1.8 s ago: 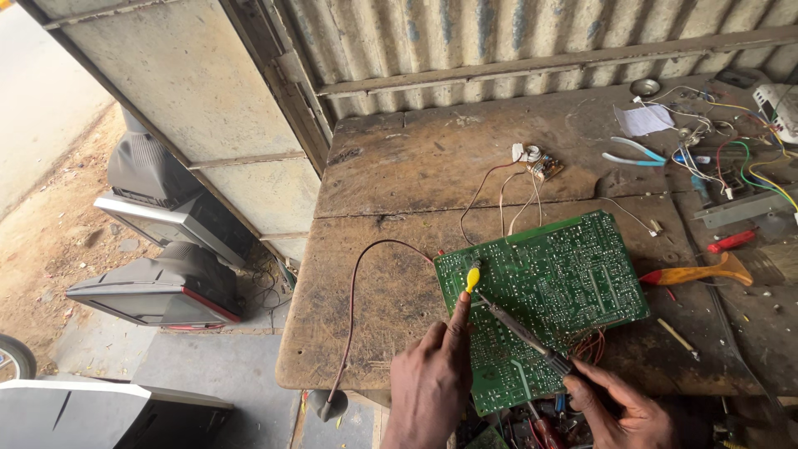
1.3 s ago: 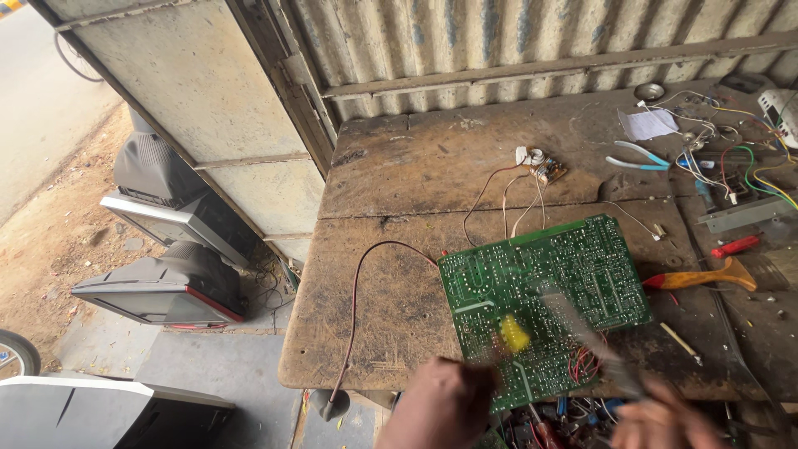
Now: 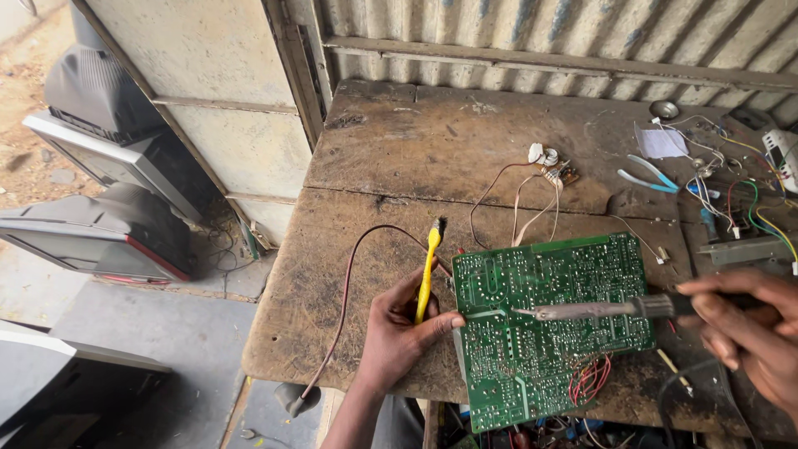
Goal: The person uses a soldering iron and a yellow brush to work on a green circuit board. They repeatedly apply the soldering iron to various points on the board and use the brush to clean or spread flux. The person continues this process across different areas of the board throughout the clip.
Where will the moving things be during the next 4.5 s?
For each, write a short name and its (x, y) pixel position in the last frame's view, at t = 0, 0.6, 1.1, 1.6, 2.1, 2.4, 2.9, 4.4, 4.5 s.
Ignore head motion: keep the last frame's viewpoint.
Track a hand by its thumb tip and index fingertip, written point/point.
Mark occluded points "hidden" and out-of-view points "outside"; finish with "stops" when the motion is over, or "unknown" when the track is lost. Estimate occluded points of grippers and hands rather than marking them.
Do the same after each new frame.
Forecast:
soldering iron: (636, 307) (596, 271) (583, 256) (546, 228) (516, 220) (511, 221) (508, 221) (530, 229) (531, 229)
right hand: (712, 306)/(695, 288) (658, 249)/(640, 243) (636, 231)/(624, 227) (573, 195)/(570, 194) (518, 184)/(525, 186) (507, 187)/(519, 188) (498, 187)/(513, 188) (534, 193)/(541, 192) (533, 194)/(538, 192)

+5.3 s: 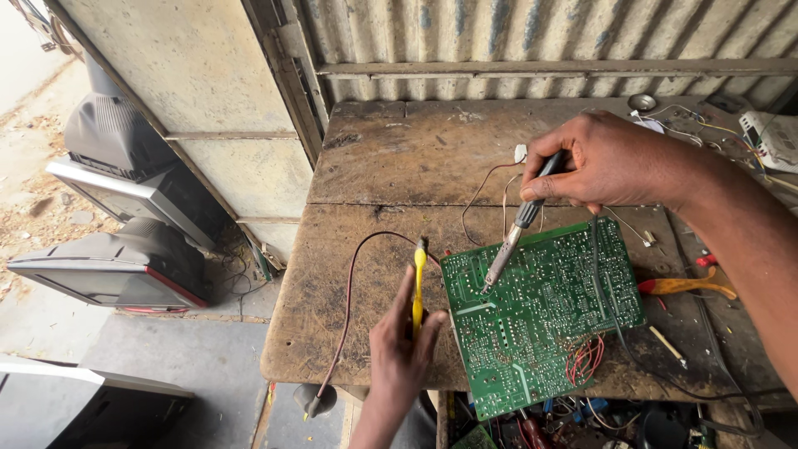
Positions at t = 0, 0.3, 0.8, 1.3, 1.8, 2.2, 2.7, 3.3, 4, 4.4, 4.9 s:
soldering iron: (520, 226) (529, 231) (540, 235) (579, 249) (658, 258) (643, 317) (589, 336) (579, 341) (568, 351) (560, 349) (561, 349)
yellow brush: (418, 284) (461, 301) (479, 300) (496, 335) (516, 333) (423, 263) (426, 263) (440, 264) (441, 266) (465, 285) (481, 299)
left hand: (447, 313)/(414, 269) (459, 337)/(446, 296) (465, 359)/(469, 306) (474, 369)/(484, 325) (492, 370)/(508, 347) (432, 292)/(416, 261) (450, 299)/(432, 268) (452, 299)/(442, 269) (450, 300)/(441, 271) (463, 329)/(455, 291) (474, 360)/(476, 311)
right hand: (520, 196)/(534, 193) (534, 202)/(545, 198) (551, 209)/(561, 209) (625, 220)/(614, 223) (753, 266)/(742, 252) (705, 340)/(698, 317) (639, 368)/(628, 344) (619, 379)/(614, 349) (603, 390)/(606, 360) (591, 378)/(596, 360) (605, 391)/(601, 364)

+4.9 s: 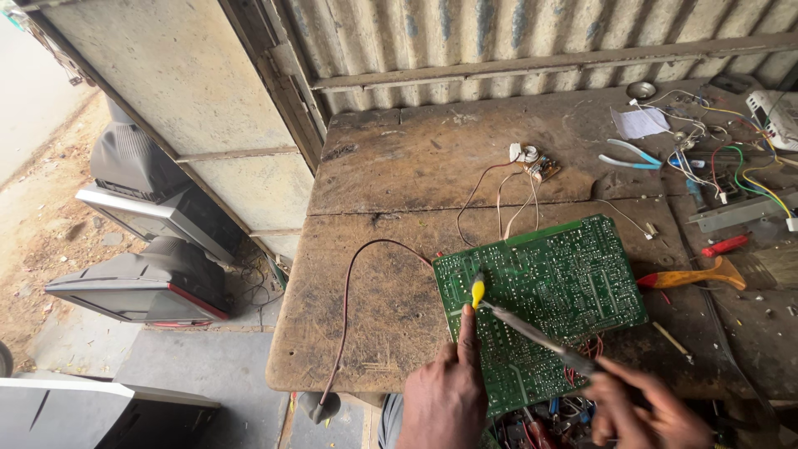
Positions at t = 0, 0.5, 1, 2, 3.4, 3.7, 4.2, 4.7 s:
soldering iron: (564, 352) (637, 360) (591, 346) (587, 330) (585, 325) (583, 333) (581, 337) (575, 341)
yellow brush: (475, 306) (506, 353) (405, 273) (414, 274) (425, 279) stops
left hand: (470, 368)/(471, 318) (471, 381)/(486, 360) (439, 310)/(409, 268) (445, 316)/(421, 264) (447, 319)/(436, 277) stops
right hand: (610, 395)/(606, 366) (689, 407)/(674, 381) (638, 382)/(628, 350) (637, 352)/(634, 331) (638, 350)/(633, 325) (633, 357)/(629, 330) (623, 364)/(622, 343) (609, 368)/(608, 351)

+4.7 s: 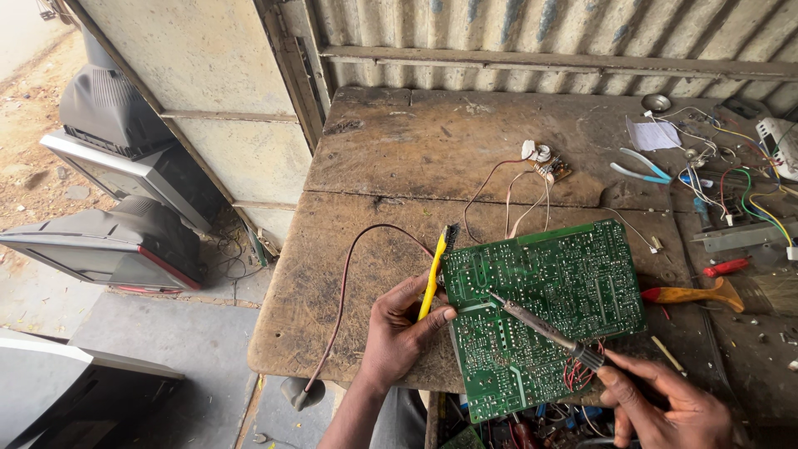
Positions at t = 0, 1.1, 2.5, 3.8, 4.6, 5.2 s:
soldering iron: (576, 348) (572, 346) (672, 368) (598, 316) (595, 290) (592, 289)
yellow brush: (434, 271) (452, 289) (510, 344) (432, 271) (448, 278) (447, 279)
left hand: (454, 315)/(445, 271) (452, 334)/(440, 291) (479, 369)/(495, 342) (454, 319)/(436, 268) (458, 323)/(450, 281) (457, 323)/(449, 279)
right hand: (608, 378)/(608, 360) (603, 373)/(603, 350) (710, 402)/(687, 399) (658, 328)/(642, 312) (645, 294)/(631, 275) (642, 290)/(628, 273)

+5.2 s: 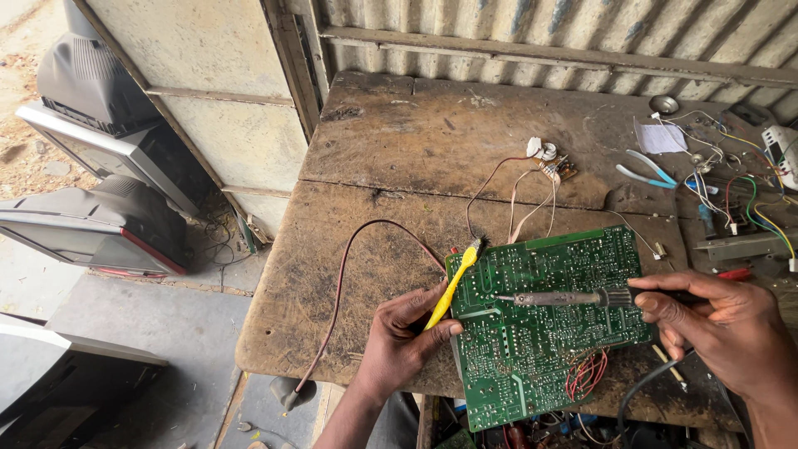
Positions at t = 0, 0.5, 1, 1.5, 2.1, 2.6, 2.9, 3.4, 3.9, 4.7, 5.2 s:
soldering iron: (598, 297) (597, 308) (594, 318) (718, 331) (663, 340) (610, 325) (606, 320) (609, 320) (612, 325) (616, 325) (612, 316)
yellow brush: (453, 283) (448, 284) (481, 299) (523, 368) (441, 264) (431, 260) (432, 260) (434, 262) stops
left hand: (461, 330)/(454, 282) (458, 328)/(448, 283) (466, 350)/(465, 303) (481, 382)/(497, 352) (442, 318)/(441, 287) (447, 301)/(437, 263) (447, 300)/(438, 264) (447, 301)/(439, 253) stops
right hand: (651, 301)/(637, 283) (646, 318)/(634, 297) (637, 331)/(628, 310) (773, 369)/(743, 362) (729, 369)/(712, 352) (668, 339)/(655, 322) (664, 336)/(653, 317) (667, 332)/(654, 316) (671, 339)/(659, 325) (678, 343)/(664, 327) (669, 331)/(660, 312)

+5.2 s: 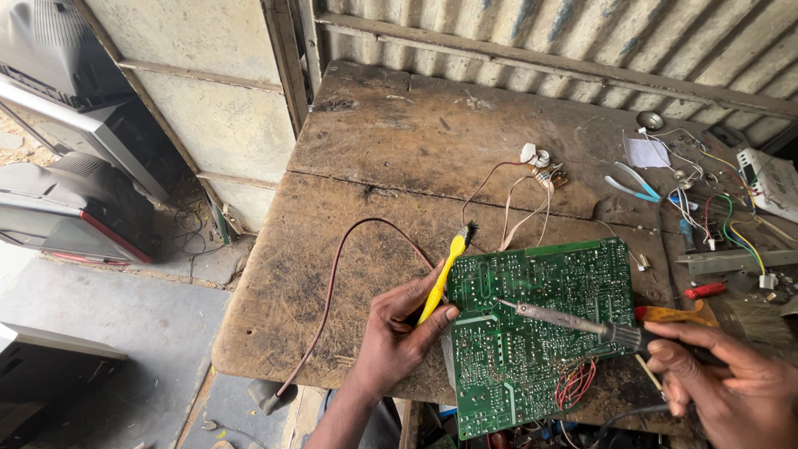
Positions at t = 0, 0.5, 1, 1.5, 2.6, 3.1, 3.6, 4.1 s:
soldering iron: (607, 331) (606, 307) (603, 308) (600, 316) (598, 319) (593, 322) (588, 324) (586, 331)
yellow brush: (444, 274) (447, 273) (447, 274) (444, 275) (444, 275) (443, 273) (435, 282) (475, 294)
left hand: (456, 314)/(449, 261) (455, 315)/(448, 263) (454, 315)/(447, 264) (453, 314)/(446, 263) (454, 314)/(445, 264) (455, 314)/(448, 267) (436, 319)/(421, 271) (458, 364)/(461, 301)
right hand: (664, 348)/(655, 328) (661, 317)/(650, 292) (658, 317)/(644, 295) (650, 330)/(640, 305) (644, 340)/(632, 313) (637, 338)/(627, 317) (633, 344)/(621, 319) (627, 350)/(617, 326)

